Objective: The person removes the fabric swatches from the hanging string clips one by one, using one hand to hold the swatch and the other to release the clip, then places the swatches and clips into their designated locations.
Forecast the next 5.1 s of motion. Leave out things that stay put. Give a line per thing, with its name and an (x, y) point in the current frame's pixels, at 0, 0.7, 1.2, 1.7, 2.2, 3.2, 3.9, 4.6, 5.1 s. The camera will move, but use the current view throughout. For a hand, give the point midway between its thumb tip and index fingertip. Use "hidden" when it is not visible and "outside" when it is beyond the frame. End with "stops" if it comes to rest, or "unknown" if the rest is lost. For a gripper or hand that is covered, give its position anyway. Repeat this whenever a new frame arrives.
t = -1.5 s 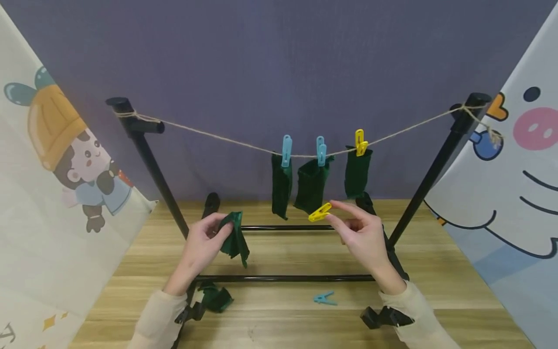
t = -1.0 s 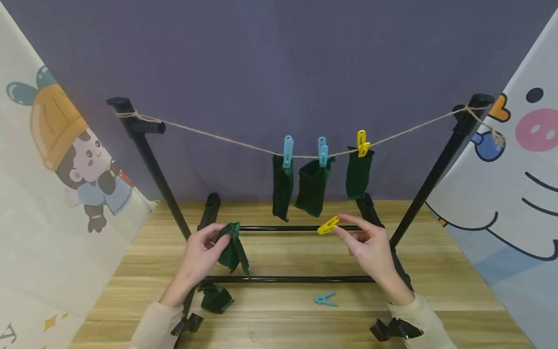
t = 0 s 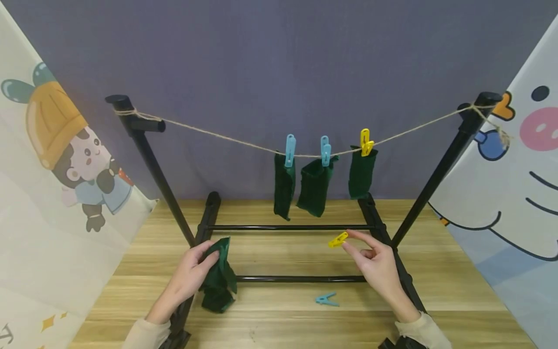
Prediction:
dark green fabric swatch: (219, 266) (212, 273) (208, 273) (217, 286) (218, 293) (220, 304) (222, 309) stops
yellow clothespin: (338, 239) (344, 253) (348, 258) (341, 270) (342, 285) (333, 300) (329, 302) stops
left hand: (221, 254) (208, 265) (206, 264) (214, 284) (221, 292) (224, 298) (240, 288) (256, 268) (262, 261)
right hand: (348, 240) (354, 252) (357, 258) (350, 271) (349, 285) (345, 304) (342, 293) (333, 259) (327, 248)

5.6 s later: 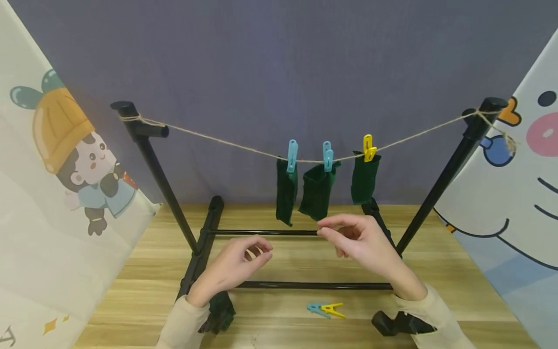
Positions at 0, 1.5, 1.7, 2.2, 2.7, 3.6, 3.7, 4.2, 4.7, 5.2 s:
left hand: (275, 256) (282, 207) (284, 205) (285, 196) (287, 197) (289, 194) stops
right hand: (324, 233) (302, 170) (300, 165) (296, 152) (292, 151) (295, 152) stops

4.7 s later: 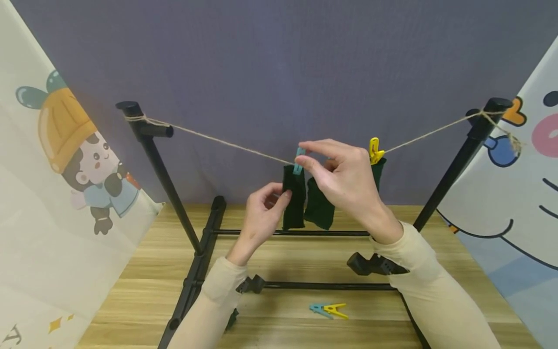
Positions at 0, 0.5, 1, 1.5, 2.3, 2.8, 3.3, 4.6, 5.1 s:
dark green fabric swatch: (295, 197) (295, 197) (293, 199) (285, 211) (271, 217) (263, 223) (258, 227) (251, 243) (251, 250)
light blue clothespin: (299, 161) (299, 160) (301, 157) (302, 152) (306, 152) (309, 157) (313, 163) (320, 192) (317, 198)
left hand: (294, 192) (294, 192) (292, 194) (288, 196) (275, 203) (266, 209) (260, 213) (253, 231) (252, 237)
right hand: (299, 154) (300, 151) (304, 148) (306, 142) (313, 144) (318, 148) (321, 159) (328, 190) (324, 198)

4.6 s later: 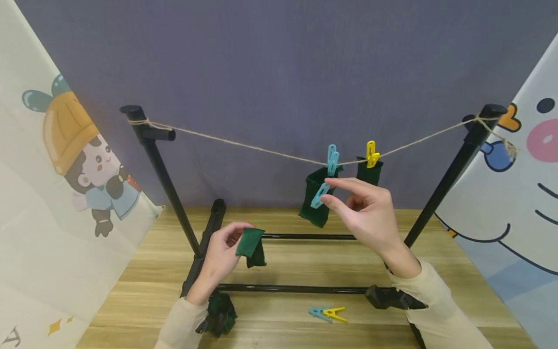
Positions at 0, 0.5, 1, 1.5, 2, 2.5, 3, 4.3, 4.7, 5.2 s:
dark green fabric swatch: (252, 245) (251, 252) (248, 259) (244, 262) (242, 263) (240, 264) (238, 267) (230, 306) (236, 319) (236, 320)
light blue clothespin: (320, 195) (317, 200) (320, 210) (321, 220) (324, 228) (328, 233) (335, 241) (348, 269) (347, 275) (348, 285)
left hand: (254, 233) (253, 239) (250, 247) (247, 250) (245, 251) (242, 252) (240, 255) (236, 290) (237, 304) (234, 303)
right hand: (328, 193) (324, 201) (327, 212) (328, 220) (331, 227) (336, 233) (342, 240) (354, 265) (354, 271) (353, 282)

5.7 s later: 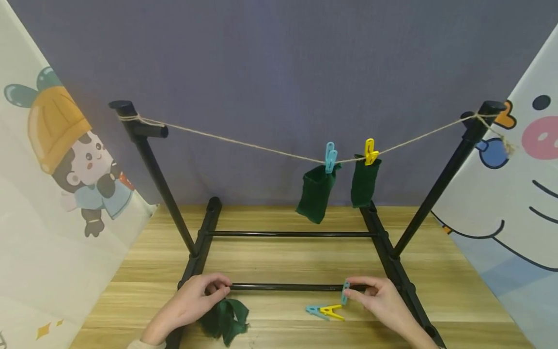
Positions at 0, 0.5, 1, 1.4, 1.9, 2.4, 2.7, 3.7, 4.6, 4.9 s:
light blue clothespin: (345, 293) (344, 296) (341, 298) (340, 301) (340, 308) stops
left hand: (232, 292) (233, 291) (234, 290) (235, 282) (237, 279) (241, 276) (244, 274) (250, 270) (257, 263) (259, 262)
right hand: (349, 289) (346, 295) (346, 297) (347, 299) (351, 305) (351, 309) (350, 306) (348, 283) (349, 268) (350, 263)

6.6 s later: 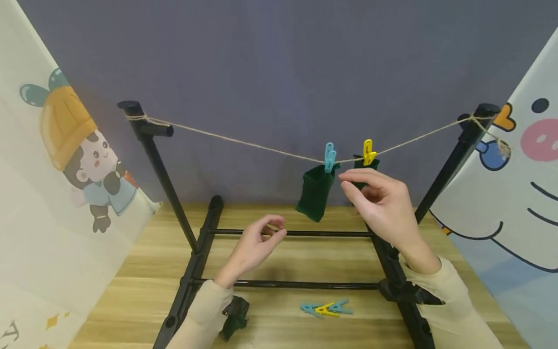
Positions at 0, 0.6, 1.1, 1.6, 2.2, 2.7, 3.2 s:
left hand: (289, 228) (295, 209) (307, 196) (309, 195) (313, 194) stops
right hand: (346, 184) (339, 154) (332, 146) (329, 148) (327, 152) stops

